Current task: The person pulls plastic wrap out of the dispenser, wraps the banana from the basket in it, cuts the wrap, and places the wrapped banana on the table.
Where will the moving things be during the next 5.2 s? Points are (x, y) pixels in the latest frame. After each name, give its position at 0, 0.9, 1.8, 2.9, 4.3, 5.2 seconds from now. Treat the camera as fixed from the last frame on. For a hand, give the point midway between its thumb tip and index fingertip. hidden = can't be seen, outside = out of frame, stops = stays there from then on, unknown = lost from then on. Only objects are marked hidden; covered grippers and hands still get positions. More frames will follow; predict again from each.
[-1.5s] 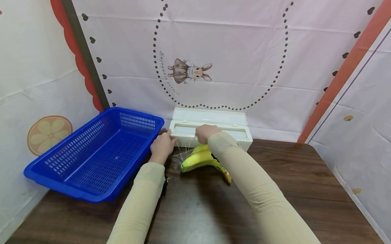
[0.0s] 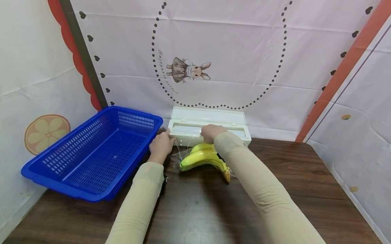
right hand: (202, 136) (206, 137) (208, 137) (215, 137) (223, 136) (225, 137)

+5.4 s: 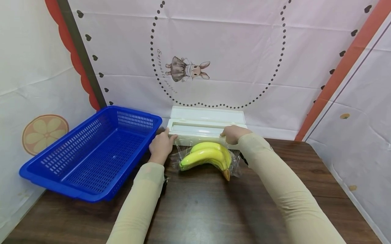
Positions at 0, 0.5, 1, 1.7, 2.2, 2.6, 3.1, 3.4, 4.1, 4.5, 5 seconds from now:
right hand: (224, 136) (227, 136) (228, 136) (230, 136) (231, 136) (232, 136) (234, 137) (237, 137) (241, 139) (243, 138) (244, 139)

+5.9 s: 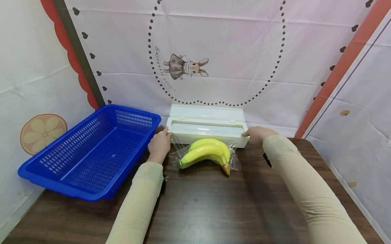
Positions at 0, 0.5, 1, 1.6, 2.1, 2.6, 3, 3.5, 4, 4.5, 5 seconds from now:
clear plastic wrap sheet: (205, 145) (205, 145) (205, 145) (204, 144) (205, 145) (205, 148) (205, 151) stops
right hand: (246, 137) (245, 136) (238, 133) (237, 136) (239, 137) (239, 143) (239, 150) (236, 154) (237, 151) (237, 147) (221, 150)

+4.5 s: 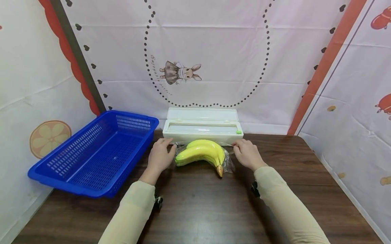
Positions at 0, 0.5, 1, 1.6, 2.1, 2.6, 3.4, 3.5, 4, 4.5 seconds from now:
bunch of yellow bananas: (201, 151) (202, 150) (203, 151) (204, 151) (206, 157) (202, 160) (204, 155) stops
clear plastic wrap sheet: (201, 151) (202, 151) (203, 151) (203, 152) (205, 158) (202, 160) (204, 155) stops
left hand: (172, 143) (191, 151) (193, 153) (194, 152) (205, 161) (210, 166) (208, 155) stops
right hand: (231, 145) (215, 148) (210, 153) (211, 152) (212, 156) (214, 157) (231, 145) (231, 147) (224, 154) (224, 156)

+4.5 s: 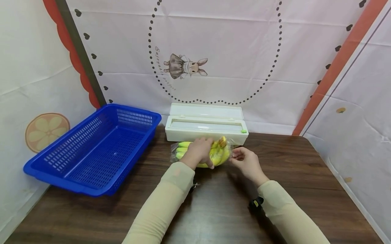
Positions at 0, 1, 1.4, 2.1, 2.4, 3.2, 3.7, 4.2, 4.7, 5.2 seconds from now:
right hand: (229, 156) (229, 146) (233, 143) (229, 146) (226, 144) (226, 147) (224, 146) (223, 146) (223, 145) (220, 148)

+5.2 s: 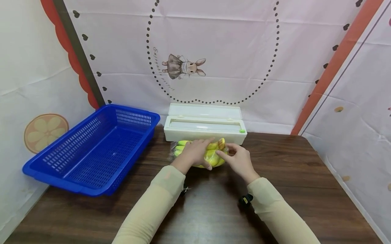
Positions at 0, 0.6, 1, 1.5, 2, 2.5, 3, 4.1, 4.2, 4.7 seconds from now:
left hand: (211, 153) (200, 156) (197, 159) (190, 154) (191, 165) (189, 167) (196, 177) (199, 180) stops
right hand: (218, 147) (220, 142) (218, 144) (211, 151) (210, 157) (210, 163) (208, 169) (205, 173) (205, 174) (203, 181)

